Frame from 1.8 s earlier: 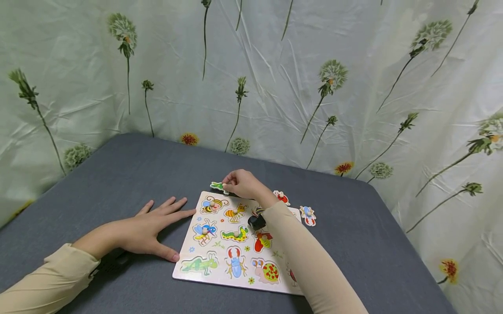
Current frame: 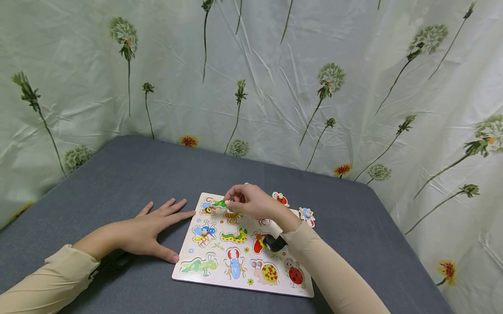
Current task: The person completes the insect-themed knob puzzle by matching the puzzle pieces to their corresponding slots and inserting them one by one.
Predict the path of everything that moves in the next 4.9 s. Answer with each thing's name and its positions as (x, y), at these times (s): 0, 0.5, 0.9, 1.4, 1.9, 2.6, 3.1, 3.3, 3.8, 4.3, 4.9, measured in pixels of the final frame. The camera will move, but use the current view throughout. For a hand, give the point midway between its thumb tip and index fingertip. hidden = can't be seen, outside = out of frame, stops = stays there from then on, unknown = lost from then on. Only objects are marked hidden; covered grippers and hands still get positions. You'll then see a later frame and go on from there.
green grasshopper puzzle piece: (222, 204) (217, 216) (212, 228) (203, 245) (199, 259) (195, 266) stops
right hand: (223, 205) (219, 217) (215, 229) (205, 245) (200, 259) (197, 268) (196, 269) (197, 269) (197, 269) (198, 262) (208, 252)

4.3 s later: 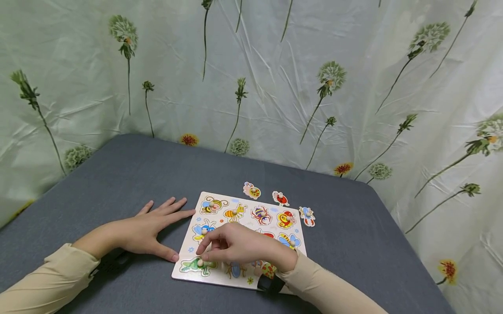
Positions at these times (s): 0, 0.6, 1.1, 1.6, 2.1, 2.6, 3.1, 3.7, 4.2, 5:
right hand: (197, 261) (208, 251) (228, 239) (253, 225) (278, 216) (292, 212) (298, 214) (301, 217) (302, 217) (304, 216)

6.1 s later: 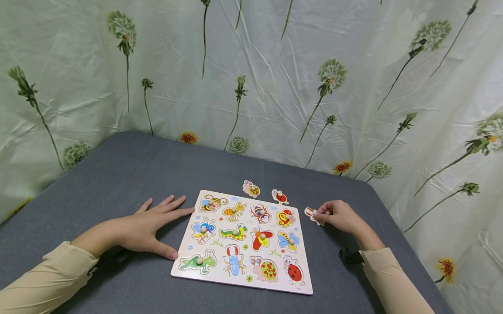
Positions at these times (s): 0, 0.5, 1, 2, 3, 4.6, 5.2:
blue and red stag beetle puzzle piece: (314, 215) (315, 216) (315, 216) (308, 217) (282, 232) (239, 258) (235, 261)
right hand: (314, 219) (315, 217) (315, 217) (308, 219) (281, 235) (238, 258) (232, 264)

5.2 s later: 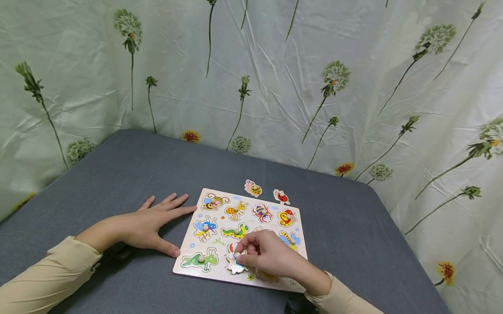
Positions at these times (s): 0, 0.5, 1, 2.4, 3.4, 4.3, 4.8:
right hand: (234, 262) (233, 263) (233, 264) (257, 200) (253, 190) stops

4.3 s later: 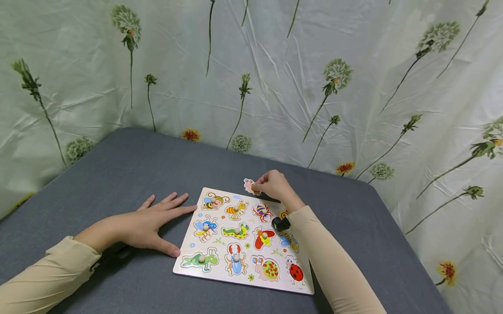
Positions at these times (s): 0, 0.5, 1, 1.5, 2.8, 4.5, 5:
pink and yellow snail puzzle piece: (251, 186) (250, 187) (250, 187) (252, 186) (264, 200) (266, 254) (265, 265)
right hand: (251, 190) (251, 190) (251, 188) (253, 187) (265, 201) (268, 257) (265, 268)

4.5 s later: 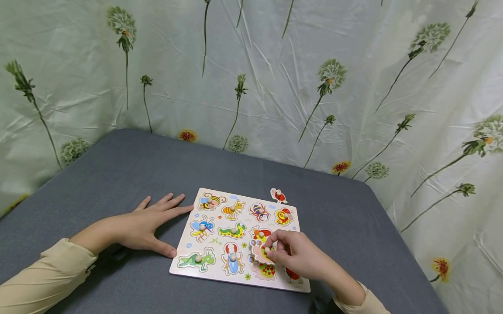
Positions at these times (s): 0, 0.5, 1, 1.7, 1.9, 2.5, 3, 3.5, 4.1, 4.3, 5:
pink and yellow snail puzzle piece: (263, 253) (261, 264) (261, 267) stops
right hand: (264, 255) (261, 267) (261, 271) (263, 272) (263, 272) (263, 272) (275, 237) (285, 208) (282, 195) stops

